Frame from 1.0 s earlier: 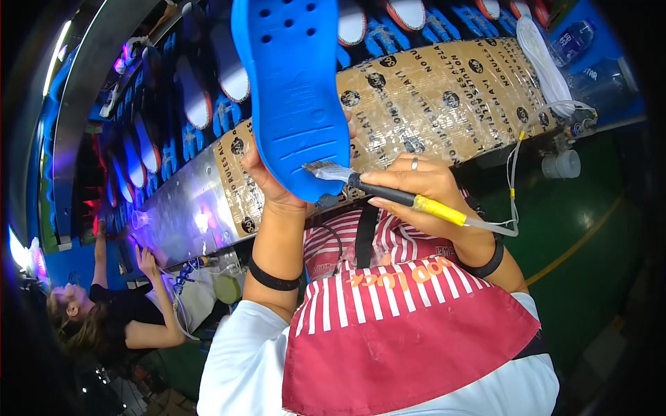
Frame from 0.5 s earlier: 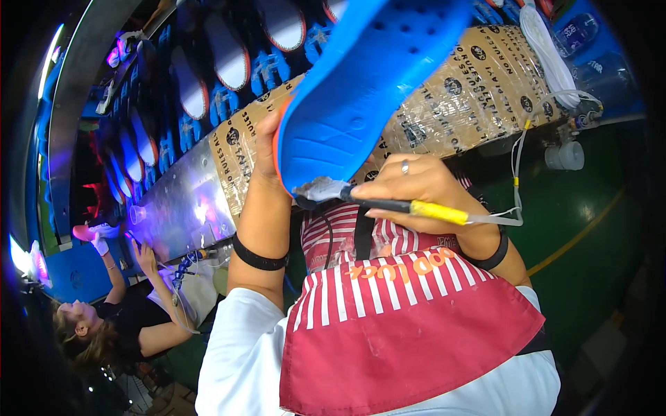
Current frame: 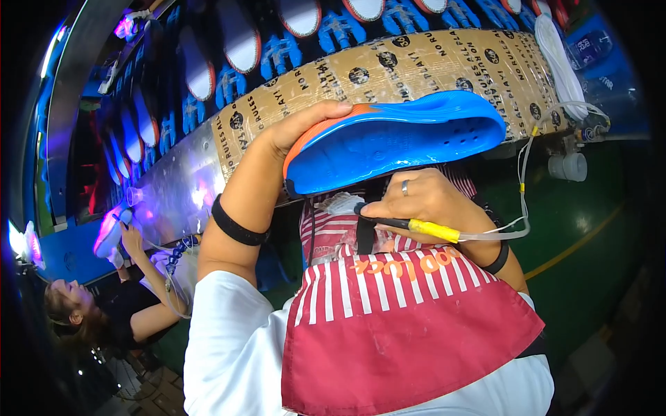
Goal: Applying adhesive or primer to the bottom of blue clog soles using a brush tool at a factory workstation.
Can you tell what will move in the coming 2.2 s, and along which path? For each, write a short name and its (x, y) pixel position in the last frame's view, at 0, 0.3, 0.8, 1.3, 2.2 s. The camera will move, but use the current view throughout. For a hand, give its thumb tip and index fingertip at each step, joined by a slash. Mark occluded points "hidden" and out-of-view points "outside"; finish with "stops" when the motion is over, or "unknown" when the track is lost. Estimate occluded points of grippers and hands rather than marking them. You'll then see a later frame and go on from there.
blue clog sole with orange heel: (393, 137) (375, 141) (369, 131) (376, 133) (332, 131)
black and yellow glue brush with tube: (393, 222) (389, 218) (392, 195) (411, 159) (443, 141)
left hand: (344, 98)/(367, 117) (337, 102)/(353, 123) (316, 118)/(346, 122) (321, 133)/(356, 124) (273, 151)/(338, 139)
right hand: (386, 221)/(371, 210) (390, 214)/(373, 202) (379, 206)/(373, 184) (400, 166)/(397, 153) (429, 146)/(429, 123)

